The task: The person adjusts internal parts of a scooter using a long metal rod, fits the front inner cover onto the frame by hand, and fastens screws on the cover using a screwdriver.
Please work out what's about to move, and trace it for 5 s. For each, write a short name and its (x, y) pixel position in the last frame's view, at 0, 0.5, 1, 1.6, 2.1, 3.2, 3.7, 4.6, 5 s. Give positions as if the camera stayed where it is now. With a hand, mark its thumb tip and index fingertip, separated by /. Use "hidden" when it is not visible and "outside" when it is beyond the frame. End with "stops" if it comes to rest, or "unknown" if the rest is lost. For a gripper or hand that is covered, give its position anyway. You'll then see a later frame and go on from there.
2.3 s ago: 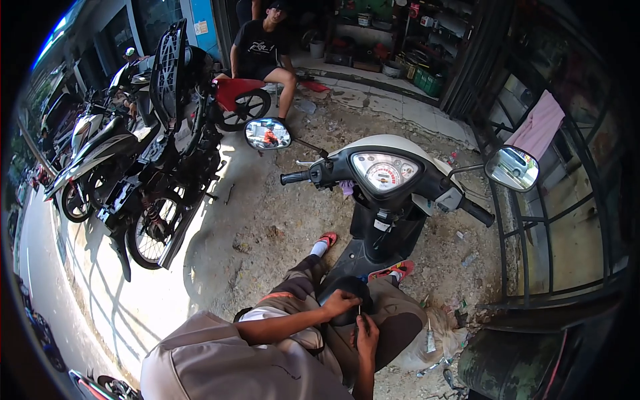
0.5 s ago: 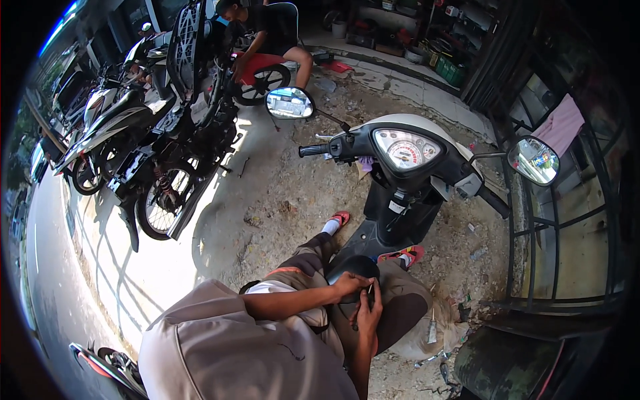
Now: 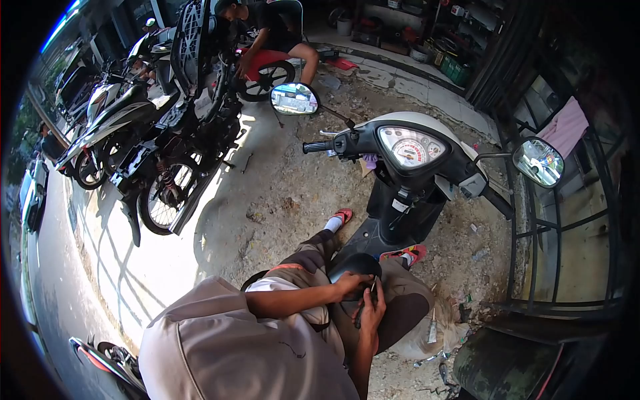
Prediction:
black-handled screwdriver: (363, 302) (366, 304) (365, 303) (365, 304) (368, 269) (387, 181) (389, 180) (394, 179) (385, 188)
left hand: (372, 276)/(371, 283) (361, 273)/(364, 276) (363, 278)/(363, 282) (359, 277)/(363, 280) (349, 249)/(355, 251) (311, 229)/(315, 233) (308, 227)/(312, 230) (325, 221)/(329, 225) (317, 224)/(320, 228)
right hand: (368, 290)/(376, 279) (372, 288)/(380, 277) (370, 289)/(378, 277) (370, 287)/(378, 277) (372, 254)/(379, 245) (384, 167)/(395, 164) (387, 167)/(399, 164) (398, 165)/(395, 168) (387, 174)/(389, 176)

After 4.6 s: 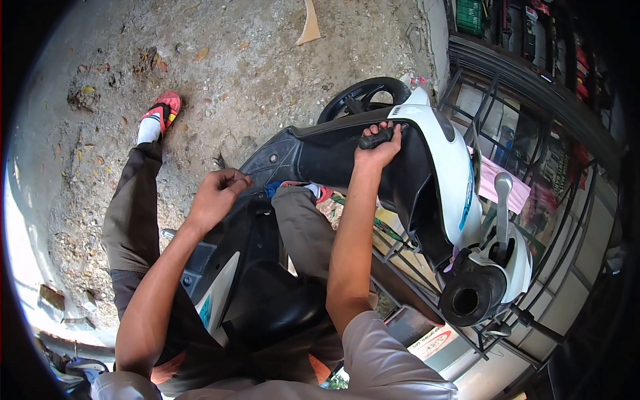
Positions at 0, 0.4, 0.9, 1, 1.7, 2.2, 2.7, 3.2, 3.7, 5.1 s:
black-handled screwdriver: (381, 137) (362, 146) (377, 145) (376, 145) (376, 141) (375, 142) (376, 142) (379, 147) (380, 149) (261, 203)
left hand: (240, 180)/(243, 184) (213, 168)/(216, 172) (211, 162)/(216, 167) (213, 161)/(217, 166) (209, 161)/(215, 166) (208, 161)/(214, 166) (209, 161)/(215, 166) (209, 162)/(214, 167) (211, 162)/(214, 168) (204, 150)/(211, 154)
right hand: (403, 128)/(392, 122) (383, 135)/(378, 131) (381, 132)/(383, 131) (383, 131)/(382, 130) (389, 129)/(382, 130) (387, 130)/(383, 129) (386, 130)/(387, 132) (393, 140)/(386, 138) (389, 144)/(385, 140) (257, 187)/(256, 190)

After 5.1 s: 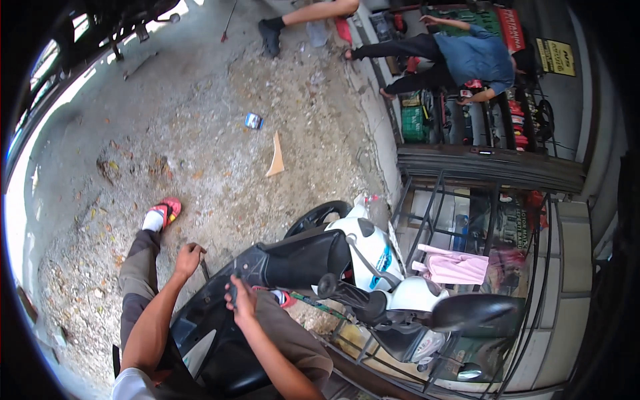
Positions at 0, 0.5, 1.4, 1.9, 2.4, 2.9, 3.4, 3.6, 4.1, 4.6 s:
black-handled screwdriver: (234, 290) (196, 347) (234, 365) (209, 348) (181, 305) hidden hidden hidden hidden hidden
left hand: (196, 249)/(199, 254) (127, 261)/(136, 256) (104, 275)/(113, 269) (98, 290)/(103, 281) unknown
right hand: (232, 278)/(231, 281) (192, 355)/(193, 336) (233, 368)/(226, 365) (206, 345)/(203, 344) (178, 313)/(180, 311) (213, 330)/(213, 335) (190, 333)/(188, 329) (192, 328)/(191, 326) (199, 335)/(199, 338) (195, 336)/(194, 334)

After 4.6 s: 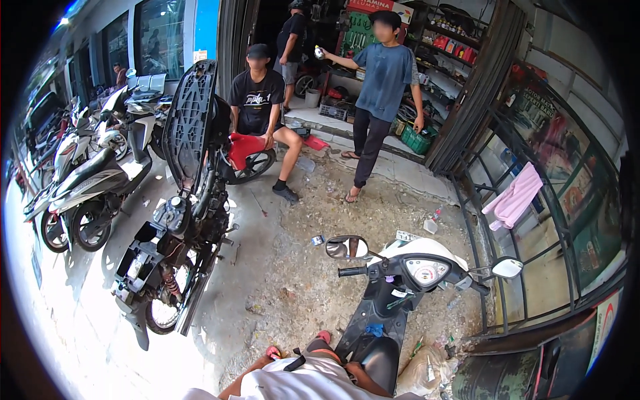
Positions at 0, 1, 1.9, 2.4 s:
left hand: (269, 361)/(271, 358) (240, 370)/(242, 371) outside (253, 321)/(252, 322)
right hand: (341, 366)/(342, 367) (355, 361)/(355, 368) (367, 344)/(366, 355) (353, 324)/(354, 336)

